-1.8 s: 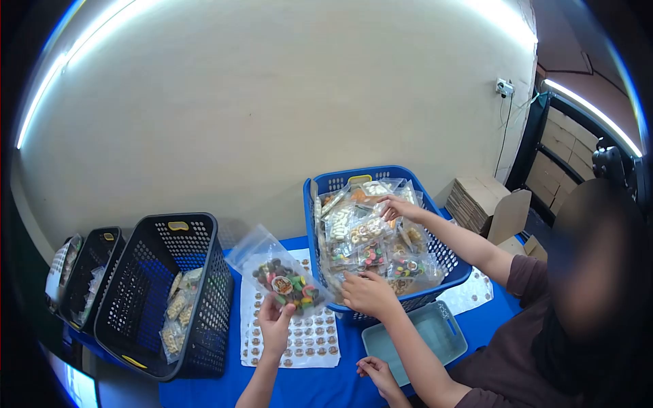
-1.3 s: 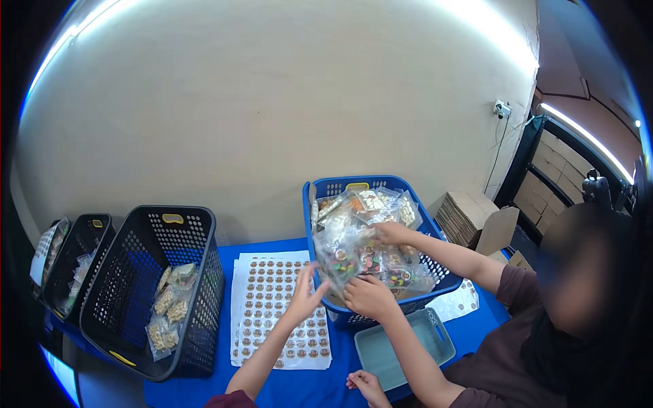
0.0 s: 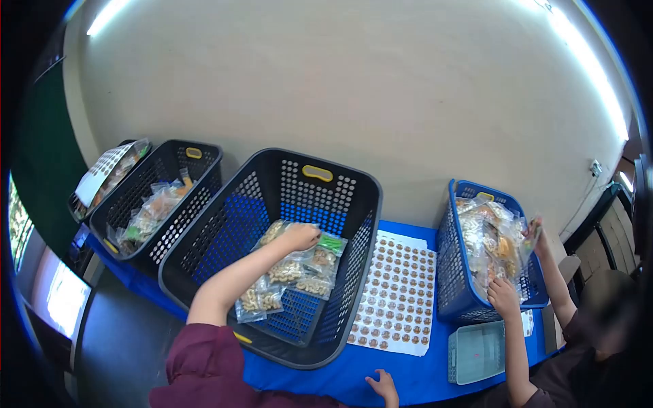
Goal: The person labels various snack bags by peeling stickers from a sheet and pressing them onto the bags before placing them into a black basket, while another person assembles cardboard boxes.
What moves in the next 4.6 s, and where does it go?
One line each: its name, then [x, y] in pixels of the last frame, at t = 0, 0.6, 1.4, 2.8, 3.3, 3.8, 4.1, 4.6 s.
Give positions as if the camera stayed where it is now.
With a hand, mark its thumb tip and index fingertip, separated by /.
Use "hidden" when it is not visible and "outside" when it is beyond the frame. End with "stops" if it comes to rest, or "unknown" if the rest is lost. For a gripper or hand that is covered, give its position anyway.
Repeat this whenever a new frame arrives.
clear bag of yellow, red and brown candies: hidden [307, 206] [447, 319] [400, 361] [419, 350] [441, 352] [429, 352] [396, 362]
round brown label sticker: hidden hidden hidden [395, 341] [458, 349] [447, 357] [435, 358] [396, 372]
left hand: [317, 240]/[316, 235] [303, 210]/[306, 203] [410, 364]/[428, 339] [396, 366]/[392, 353] [421, 356]/[417, 345] [436, 357]/[430, 347] [424, 360]/[420, 349] [395, 367]/[394, 358]
right hand: [365, 378]/[377, 371] [364, 381]/[374, 376] [449, 339]/[440, 327] [386, 348]/[386, 347] [460, 343]/[460, 339] [451, 355]/[457, 347] [437, 356]/[446, 348] [403, 372]/[406, 358]

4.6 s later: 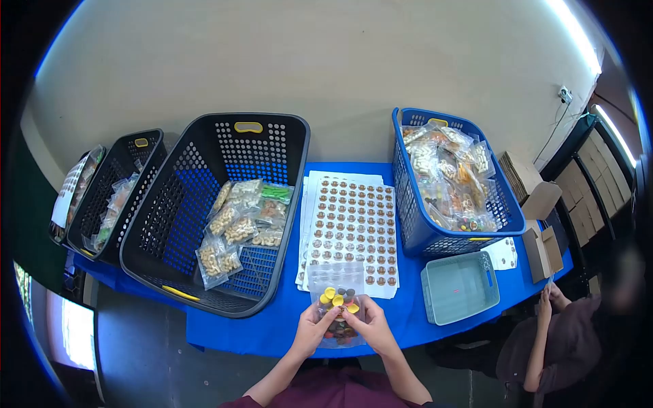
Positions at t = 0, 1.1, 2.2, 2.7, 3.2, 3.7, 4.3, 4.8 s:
clear bag of yellow, red and brown candies: [338, 304] [364, 316] [492, 296] [500, 303] [493, 309] [449, 313] [385, 344] [358, 361]
round brown label sticker: [340, 315] [363, 326] hidden hidden hidden hidden hidden hidden
left hand: [336, 310]/[337, 299] [365, 331]/[364, 310] [493, 298]/[489, 291] [503, 303]/[499, 297] [496, 310]/[492, 304] [452, 318]/[449, 309] [385, 354]/[385, 340] [347, 339]/[352, 341]
right hand: [345, 315]/[348, 299] [370, 319]/[368, 316] [495, 299]/[492, 294] [504, 303]/[496, 305] [495, 312]/[489, 310] [446, 327]/[444, 316] [388, 356]/[386, 344] [363, 375]/[359, 362]

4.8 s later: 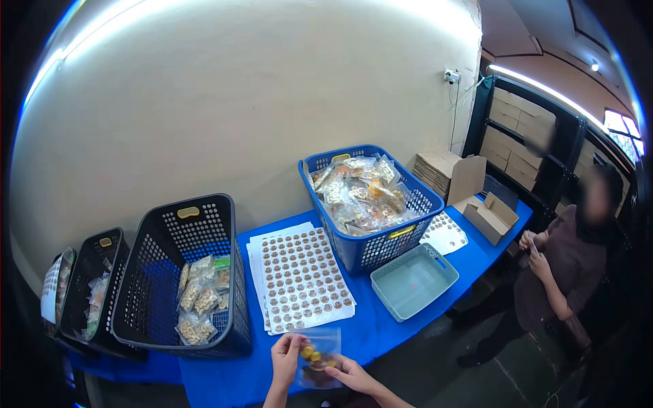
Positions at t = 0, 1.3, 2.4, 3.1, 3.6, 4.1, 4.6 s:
clear bag of yellow, red and brown candies: [317, 358] [385, 307] [361, 266] [392, 284] [400, 269] [372, 299] [306, 310]
round brown label sticker: hidden hidden hidden hidden hidden [379, 298] [315, 309]
left hand: [296, 339]/[304, 342] [395, 285]/[396, 287] [335, 251]/[344, 258] [360, 261]/[371, 250] [351, 285]/[361, 278] [342, 290]/[370, 278] [281, 317]/[309, 304]
right hand: [328, 369]/[323, 362] [404, 295]/[403, 289] [420, 287]/[421, 295] [420, 288]/[408, 293] [424, 276]/[416, 280] [399, 305]/[394, 311] [338, 320]/[335, 326]

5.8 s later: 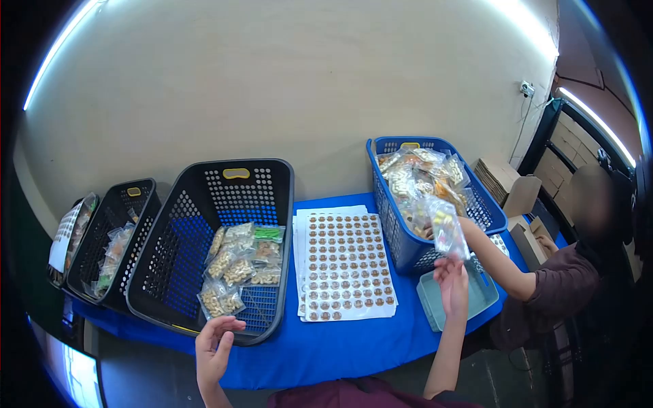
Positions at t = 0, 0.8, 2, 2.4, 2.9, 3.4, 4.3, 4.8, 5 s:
clear bag of brown square snacks: hidden hidden [255, 204] [237, 263] [346, 303] [329, 329] [231, 301] [222, 295] [213, 294]
left hand: [232, 333]/[232, 319] [249, 247]/[244, 242] [248, 204]/[249, 184] [228, 242]/[218, 235] [357, 358]/[359, 348] [320, 343]/[320, 330] [220, 306]/[224, 287] [212, 299]/[217, 286] [204, 301]/[207, 289]
right hand: [460, 259]/[444, 259] [352, 344]/[363, 326] [341, 353]/[361, 328] [346, 352]/[359, 333] [355, 316]/[344, 308] [335, 348]/[333, 344] [338, 320]/[337, 313] [337, 323]/[337, 320] [349, 319]/[347, 321]

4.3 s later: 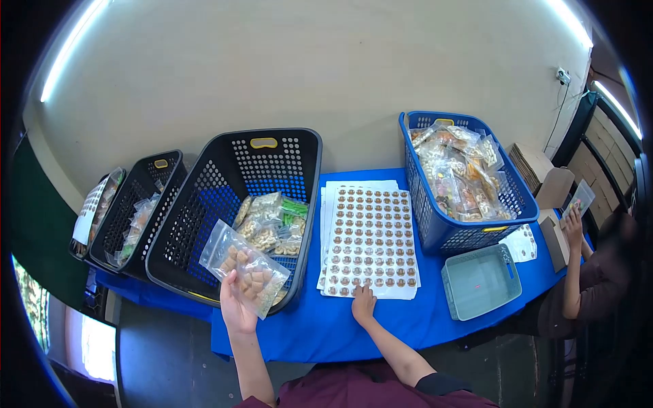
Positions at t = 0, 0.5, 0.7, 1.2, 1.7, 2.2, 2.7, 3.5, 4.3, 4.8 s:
clear bag of brown square snacks: [245, 269] [236, 262] [228, 261] [398, 259] [445, 268] [443, 266] [442, 265] [390, 308] [371, 329] [388, 321]
round brown label sticker: [356, 292] [359, 296] [365, 300] [447, 266] [457, 273] [451, 273] [445, 276] [393, 318] [389, 326] [386, 331]
left hand: [232, 273]/[239, 254] [226, 266]/[233, 253] [218, 268]/[223, 256] [388, 260]/[393, 255] [442, 271]/[444, 266] [438, 270]/[439, 266] [441, 270]/[439, 264] [393, 316]/[392, 308] [375, 331]/[375, 331] [379, 334]/[381, 328]
right hand: [358, 297]/[358, 290] [357, 301]/[357, 297] [369, 297]/[367, 300] [452, 266]/[450, 263] [462, 269]/[459, 262] [455, 270]/[454, 261] [450, 271]/[455, 262] [398, 323]/[399, 309] [373, 347]/[370, 343] [389, 337]/[385, 335]

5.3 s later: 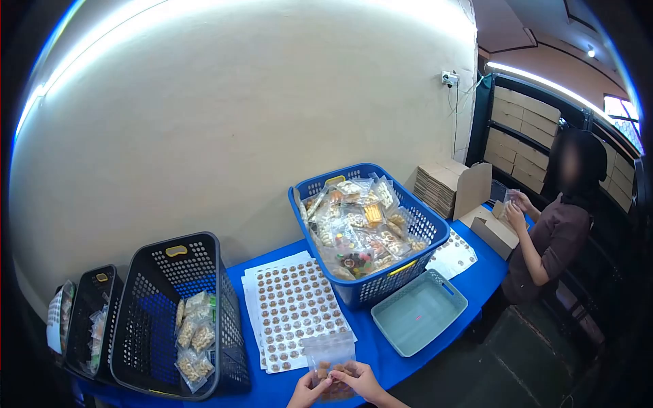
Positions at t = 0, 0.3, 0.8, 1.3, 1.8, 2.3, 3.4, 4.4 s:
clear bag of brown square snacks: [332, 367] [355, 352] [373, 330] [387, 322] [383, 322] [387, 324] stops
left hand: [328, 378]/[331, 374] [351, 359]/[352, 355] [368, 340]/[367, 336] [388, 333]/[385, 330] [390, 334]/[386, 333] [388, 336]/[386, 337] [383, 333]/[383, 333] [373, 326]/[376, 326]
right hand: [335, 374]/[333, 371] [358, 357]/[357, 357] [378, 333]/[372, 331] [391, 325]/[389, 328] [392, 326]/[389, 327] [396, 327]/[394, 330] [391, 332]/[387, 334] [397, 331]/[392, 331]

